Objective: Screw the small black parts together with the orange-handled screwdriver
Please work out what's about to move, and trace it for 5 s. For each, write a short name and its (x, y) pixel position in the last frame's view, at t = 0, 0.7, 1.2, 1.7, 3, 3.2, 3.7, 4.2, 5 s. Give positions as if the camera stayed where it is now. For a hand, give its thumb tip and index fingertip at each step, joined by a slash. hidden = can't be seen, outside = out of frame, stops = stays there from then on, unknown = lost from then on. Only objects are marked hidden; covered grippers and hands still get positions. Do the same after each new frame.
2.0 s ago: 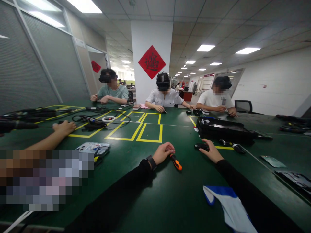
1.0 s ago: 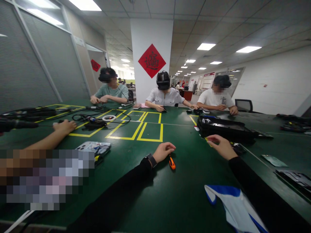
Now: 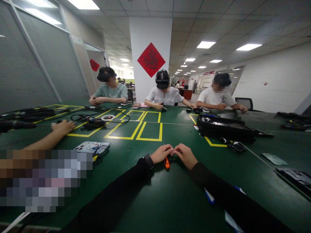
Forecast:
small flat black part: (236, 148) (236, 148) (236, 148) (232, 148) (234, 150) (233, 149) (234, 151) (189, 143) (151, 143)
left hand: (174, 150)/(174, 155) (174, 150)/(174, 154) (175, 153)/(176, 156) (175, 154)/(176, 156) (175, 156)/(176, 156) (175, 156)/(176, 156) (175, 155)/(176, 154) (178, 146)/(178, 143) (149, 137)/(149, 142)
right hand: (174, 151)/(175, 152) (175, 151)/(174, 151) (215, 141)/(214, 140) (233, 146)/(233, 146) (232, 151)/(232, 147) (231, 151)/(232, 147) (230, 152)/(232, 146) (187, 146)/(187, 137) (239, 148)/(245, 144)

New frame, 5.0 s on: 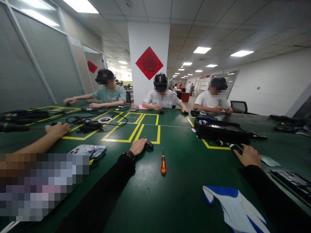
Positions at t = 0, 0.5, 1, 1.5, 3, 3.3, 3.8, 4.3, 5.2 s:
orange-handled screwdriver: (163, 164) (163, 164) (163, 164) (163, 164) (175, 155) (175, 149) (170, 153) (171, 155) (175, 154)
black cylindrical part with white ring: (238, 148) (231, 146) (182, 140) (170, 154) (159, 146) stops
left hand: (147, 139)/(146, 144) (148, 140)/(148, 142) (155, 146)/(149, 139) (156, 143)/(154, 137) (160, 142)/(163, 141) (162, 144)/(162, 142) (160, 148)/(162, 142) (162, 149)/(164, 142) (163, 149)/(165, 145)
right hand: (235, 149)/(240, 145) (227, 146)/(230, 143) (180, 146)/(181, 138) (169, 159)/(170, 150) (175, 160)/(170, 153) (177, 156)/(175, 150) (172, 155)/(167, 154) (172, 158)/(168, 153) (173, 154)/(173, 153)

